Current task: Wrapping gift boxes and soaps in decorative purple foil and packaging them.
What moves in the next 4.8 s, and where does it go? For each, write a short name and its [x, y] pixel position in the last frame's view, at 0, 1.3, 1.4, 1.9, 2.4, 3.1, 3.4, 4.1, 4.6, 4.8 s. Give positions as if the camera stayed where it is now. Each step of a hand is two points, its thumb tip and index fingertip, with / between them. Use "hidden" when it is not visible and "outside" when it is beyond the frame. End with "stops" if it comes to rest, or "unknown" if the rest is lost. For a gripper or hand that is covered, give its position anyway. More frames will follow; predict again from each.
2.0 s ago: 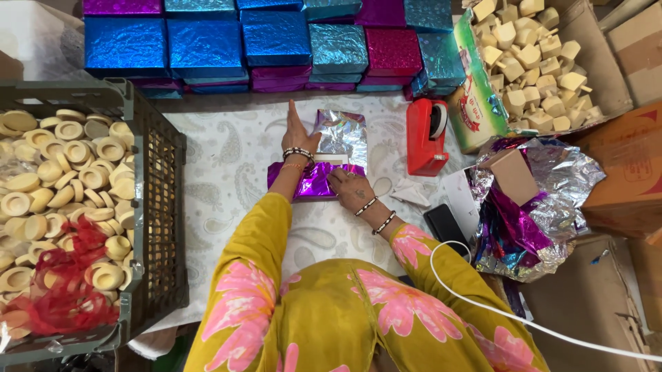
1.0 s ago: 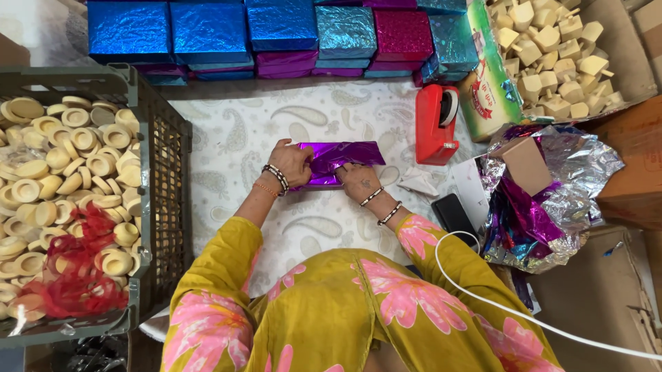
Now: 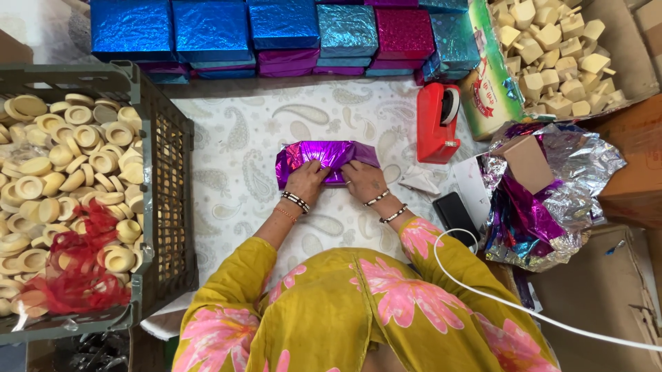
left hand: [323, 184]/[328, 169] [322, 182]/[327, 171] [322, 183]/[327, 171] [293, 174]/[291, 163] [289, 144]/[282, 160] [337, 186]/[338, 157] [326, 183]/[332, 165] [330, 180]/[333, 166] [319, 185]/[317, 167] [312, 189]/[306, 170]
right hand: [345, 176]/[342, 168] [348, 184]/[350, 161] [341, 185]/[339, 163] [349, 184]/[335, 168] [350, 185]/[336, 168] [347, 186]/[338, 169] [349, 185]/[337, 168] [363, 187]/[362, 169] [350, 189]/[342, 169] [350, 189]/[342, 169]

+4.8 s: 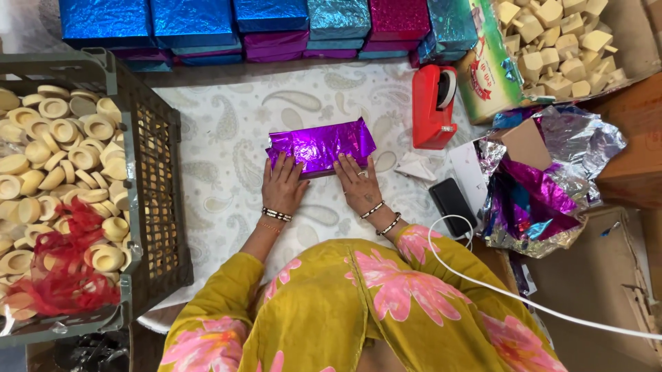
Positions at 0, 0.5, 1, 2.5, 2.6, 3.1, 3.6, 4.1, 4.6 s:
small box in purple foil wrapping: [321, 147] [321, 147] [321, 147] [329, 154] [332, 165] [333, 170] [347, 134] [342, 157] [341, 157]
left hand: [307, 182]/[300, 163] [310, 174]/[319, 153] [311, 174]/[321, 160] [321, 145]/[307, 120] [321, 151]/[309, 136] [327, 166]/[311, 157] [335, 146]/[329, 121] [333, 162]/[329, 144] [338, 161]/[330, 145]
right hand: [345, 181]/[336, 161] [341, 181]/[334, 157] [350, 187]/[329, 166] [348, 184]/[345, 185] [351, 177]/[347, 180] [348, 172]/[353, 172] [371, 147]/[374, 121] [355, 168]/[364, 141] [348, 170]/[362, 144]

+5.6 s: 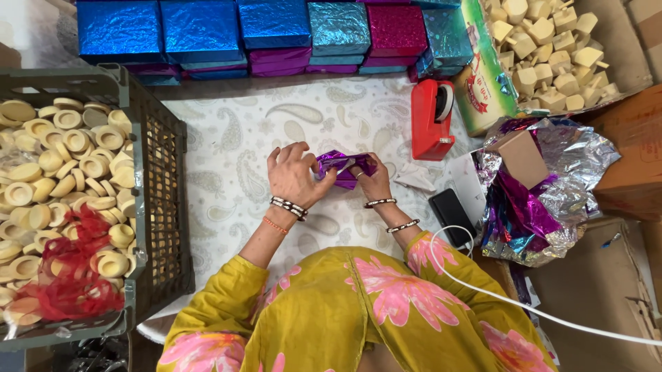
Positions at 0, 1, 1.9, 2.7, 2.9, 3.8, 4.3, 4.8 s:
left hand: [331, 173]/[315, 173] [334, 175]/[329, 171] [344, 161]/[339, 157] [344, 158]/[338, 152] [344, 157]/[338, 152] [346, 162]/[332, 142] [327, 165]/[323, 158] [322, 167]/[321, 161]
right hand: [352, 168]/[354, 159] [352, 169]/[353, 160] [357, 170]/[375, 151] [358, 166]/[364, 162] [357, 167]/[362, 161] [355, 163]/[364, 145] [355, 161]/[359, 151] [354, 162]/[357, 153]

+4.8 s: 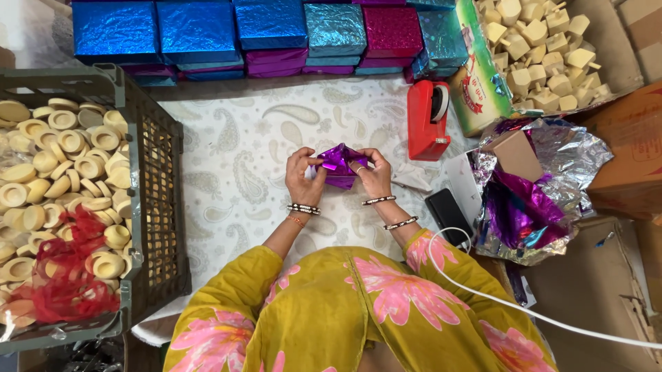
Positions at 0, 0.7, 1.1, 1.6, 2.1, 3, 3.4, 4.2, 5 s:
left hand: [321, 168]/[319, 162] [337, 167]/[334, 162] [333, 163]/[321, 136] [330, 168]/[336, 164] [329, 169]/[336, 163] [333, 170]/[331, 156] [333, 169]/[333, 162] [333, 168]/[333, 158] [334, 169]/[335, 156]

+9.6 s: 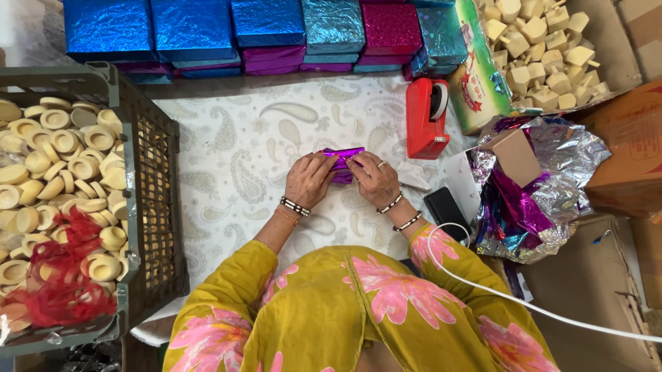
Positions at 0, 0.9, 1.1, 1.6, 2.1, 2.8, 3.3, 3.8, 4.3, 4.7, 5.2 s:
right hand: [356, 170]/[349, 161] [346, 205]/[337, 195] [354, 199]/[346, 188] [372, 182]/[366, 170] [451, 142]/[449, 138] [442, 128]/[442, 131] [440, 128]/[440, 131] [446, 135]/[447, 132] [441, 142]/[449, 142] [441, 148]/[446, 145] [441, 143]/[440, 146]

